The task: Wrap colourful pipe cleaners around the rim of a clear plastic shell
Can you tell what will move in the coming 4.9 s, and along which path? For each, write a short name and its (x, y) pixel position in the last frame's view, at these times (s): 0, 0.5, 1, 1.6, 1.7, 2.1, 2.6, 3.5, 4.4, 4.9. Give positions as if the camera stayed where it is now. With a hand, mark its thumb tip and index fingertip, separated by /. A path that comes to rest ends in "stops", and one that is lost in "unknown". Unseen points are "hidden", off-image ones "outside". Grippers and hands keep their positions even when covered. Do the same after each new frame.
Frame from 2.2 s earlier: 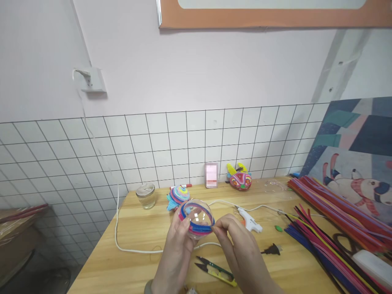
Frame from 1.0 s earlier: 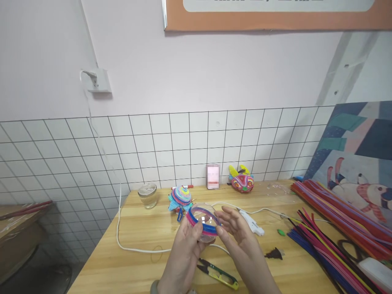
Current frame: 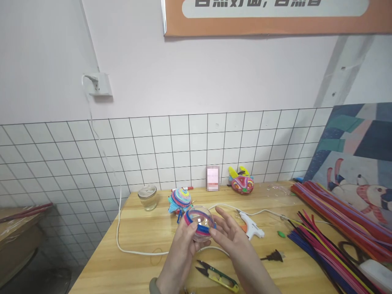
clear plastic shell with blue and pink pipe cleaners: (200, 224) (199, 224) (185, 217) (180, 215) (182, 216) (185, 219) (188, 220) (195, 227) (187, 220) (186, 220)
left hand: (197, 218)/(202, 212) (203, 226)/(202, 213) (170, 212)/(189, 209) (166, 207)/(185, 208) (168, 208)/(187, 209) (180, 211)/(189, 212) (181, 211)/(190, 209) (191, 222)/(199, 212) (178, 214)/(194, 214) (179, 213)/(194, 212)
right hand: (211, 226)/(215, 209) (211, 227)/(214, 209) (246, 215)/(215, 213) (214, 231)/(214, 236) (213, 235)/(213, 239) (209, 246)/(211, 242) (213, 231)/(211, 234) (203, 239)/(206, 213) (222, 233)/(218, 229) (223, 231)/(221, 223)

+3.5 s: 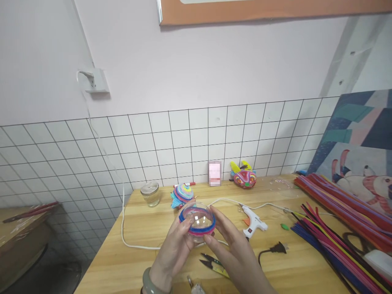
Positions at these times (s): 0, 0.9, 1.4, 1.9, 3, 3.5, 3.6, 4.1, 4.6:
clear plastic shell with blue and pink pipe cleaners: (197, 222) (189, 216) (188, 216) (187, 214) (152, 205) (157, 206) (156, 205) (151, 206) (147, 208)
left hand: (193, 218)/(201, 208) (180, 210)/(196, 209) (181, 209)/(196, 207) (179, 208)/(194, 208) (141, 200)/(150, 194) (157, 200)/(155, 190) (155, 199)/(152, 190) (149, 200)/(152, 192) (138, 201)/(147, 194)
right hand: (205, 233)/(208, 208) (225, 228)/(221, 224) (226, 226)/(223, 217) (218, 237)/(216, 232) (185, 220)/(191, 231) (168, 219)/(167, 219) (169, 220)/(170, 224) (179, 218)/(180, 201) (197, 204)/(197, 213)

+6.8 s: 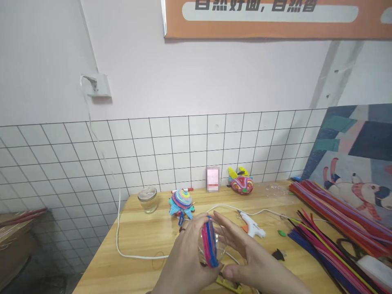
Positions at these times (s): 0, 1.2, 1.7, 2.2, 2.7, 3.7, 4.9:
clear plastic shell with blue and pink pipe cleaners: (211, 243) (212, 242) (210, 242) (210, 243) (209, 243) (202, 237) (210, 241)
left hand: (214, 263)/(211, 218) (214, 260)/(203, 212) (214, 259)/(201, 209) (216, 259)/(202, 211) (214, 257)/(202, 211) (210, 250)/(195, 208) (220, 256)/(209, 219)
right hand: (221, 276)/(213, 213) (219, 254)/(211, 221) (219, 254)/(210, 218) (211, 243)/(205, 222) (210, 236)/(205, 219) (220, 231)/(210, 210) (222, 236)/(216, 217)

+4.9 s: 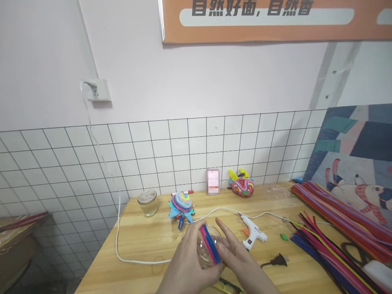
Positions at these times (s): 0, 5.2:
right hand: (220, 240)/(216, 220) (179, 192)/(182, 195)

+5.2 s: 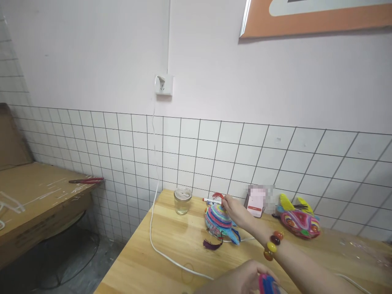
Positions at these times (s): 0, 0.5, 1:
right hand: (219, 201)/(220, 205) (221, 194)/(221, 196) (221, 192)/(219, 194)

